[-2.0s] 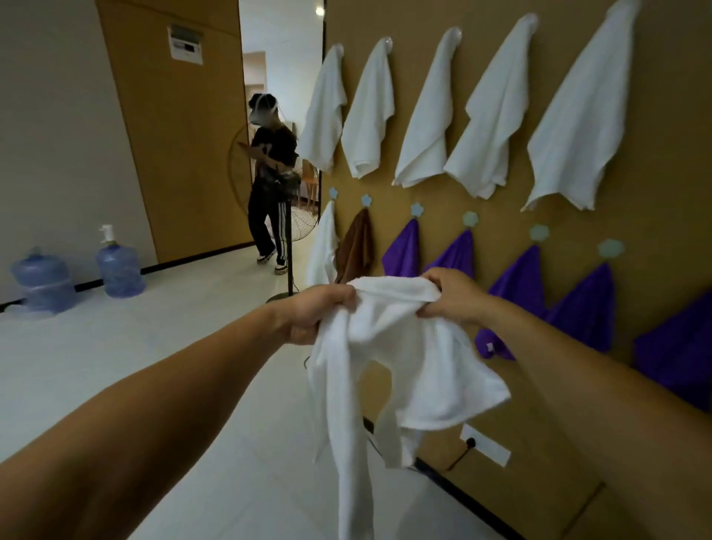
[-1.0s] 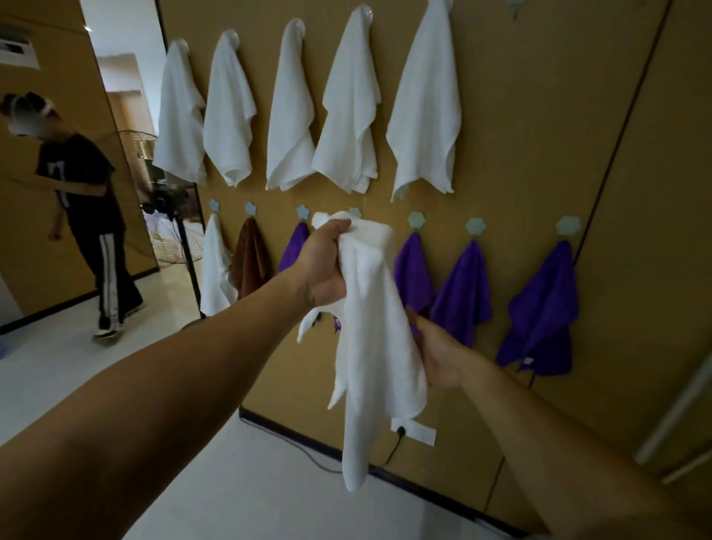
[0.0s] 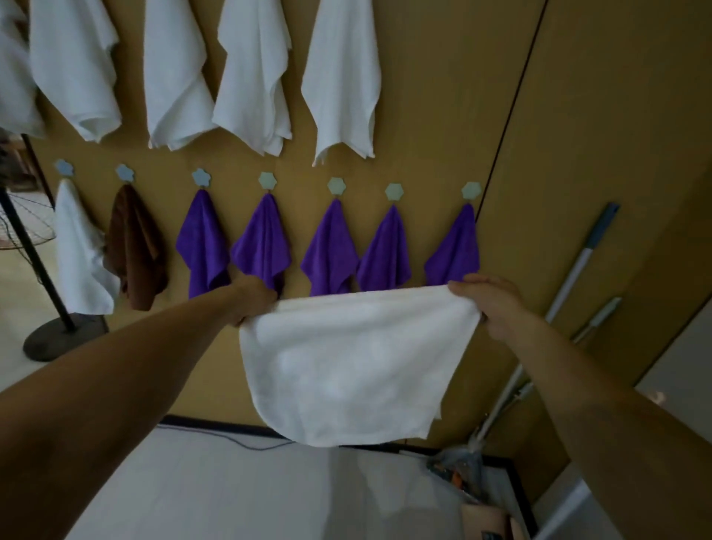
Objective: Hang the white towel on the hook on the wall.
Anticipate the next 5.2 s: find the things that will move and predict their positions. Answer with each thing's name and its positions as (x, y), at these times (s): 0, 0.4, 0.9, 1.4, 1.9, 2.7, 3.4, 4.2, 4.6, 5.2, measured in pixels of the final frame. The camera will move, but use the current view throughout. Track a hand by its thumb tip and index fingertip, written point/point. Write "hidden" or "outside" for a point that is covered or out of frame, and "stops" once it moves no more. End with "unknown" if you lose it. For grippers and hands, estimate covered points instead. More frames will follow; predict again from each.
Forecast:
white towel: (354, 362) (363, 377) (392, 343) (447, 296) (459, 197) (425, 78) (416, 72) (415, 69) (413, 59) (409, 63)
left hand: (274, 288)/(249, 293) (283, 271)/(279, 281) (311, 267)/(307, 268) (367, 219)/(353, 218) (383, 109)/(381, 112) outside outside outside outside outside
right hand: (448, 288)/(461, 283) (462, 308)/(461, 306) (499, 288)/(500, 281) (522, 235)/(538, 238) (503, 122)/(509, 118) outside outside outside outside outside

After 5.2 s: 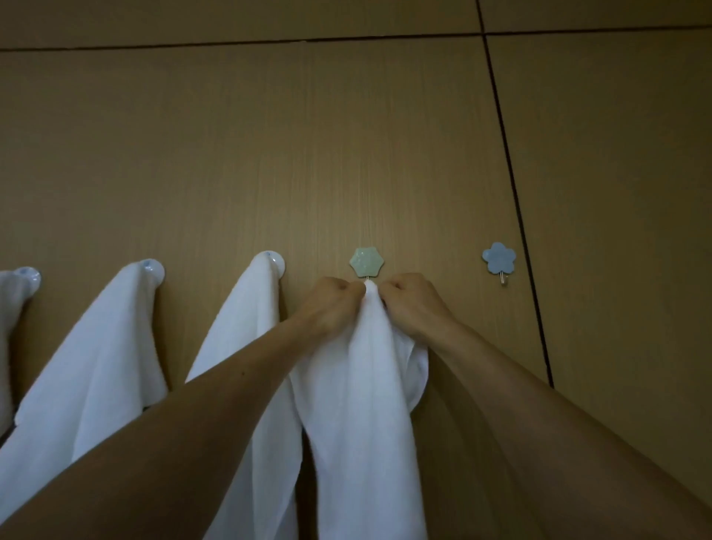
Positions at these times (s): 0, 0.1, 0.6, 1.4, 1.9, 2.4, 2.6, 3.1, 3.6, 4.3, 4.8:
white towel: (365, 414) (363, 417) (395, 435) (388, 497) (390, 455) outside stops
left hand: (361, 284)/(356, 307) (367, 277)/(360, 302) (361, 297)/(355, 316) (390, 361)/(371, 376) outside unknown
right hand: (381, 285)/(391, 305) (378, 281)/(381, 306) (368, 307)/(374, 325) (376, 386)/(396, 387) outside unknown

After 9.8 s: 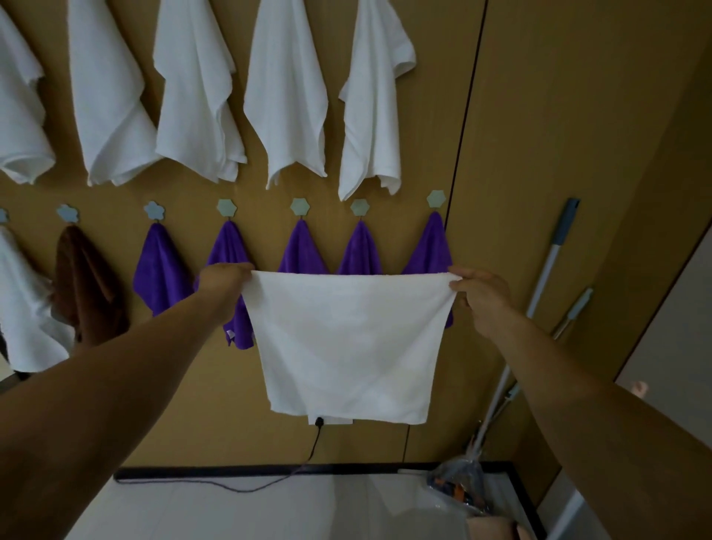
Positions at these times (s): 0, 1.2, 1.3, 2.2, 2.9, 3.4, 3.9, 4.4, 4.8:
white towel: (350, 345) (442, 303) (456, 296) (450, 141) (456, 100) (457, 100) (456, 100) (457, 110) (453, 123)
left hand: (250, 273)/(252, 270) (352, 176)/(363, 177) (376, 164)/(385, 171) (444, 27)/(441, 41) outside (455, 5)/outside (471, 23)/(469, 9) (454, 19)/(453, 25) (456, 55)/(453, 71)
right hand: (450, 286)/(447, 268) (492, 213)/(500, 204) (505, 190)/(507, 194) (496, 37)/(504, 57) outside outside (461, 23)/outside (461, 28)/(460, 32) (460, 56)/(468, 57)

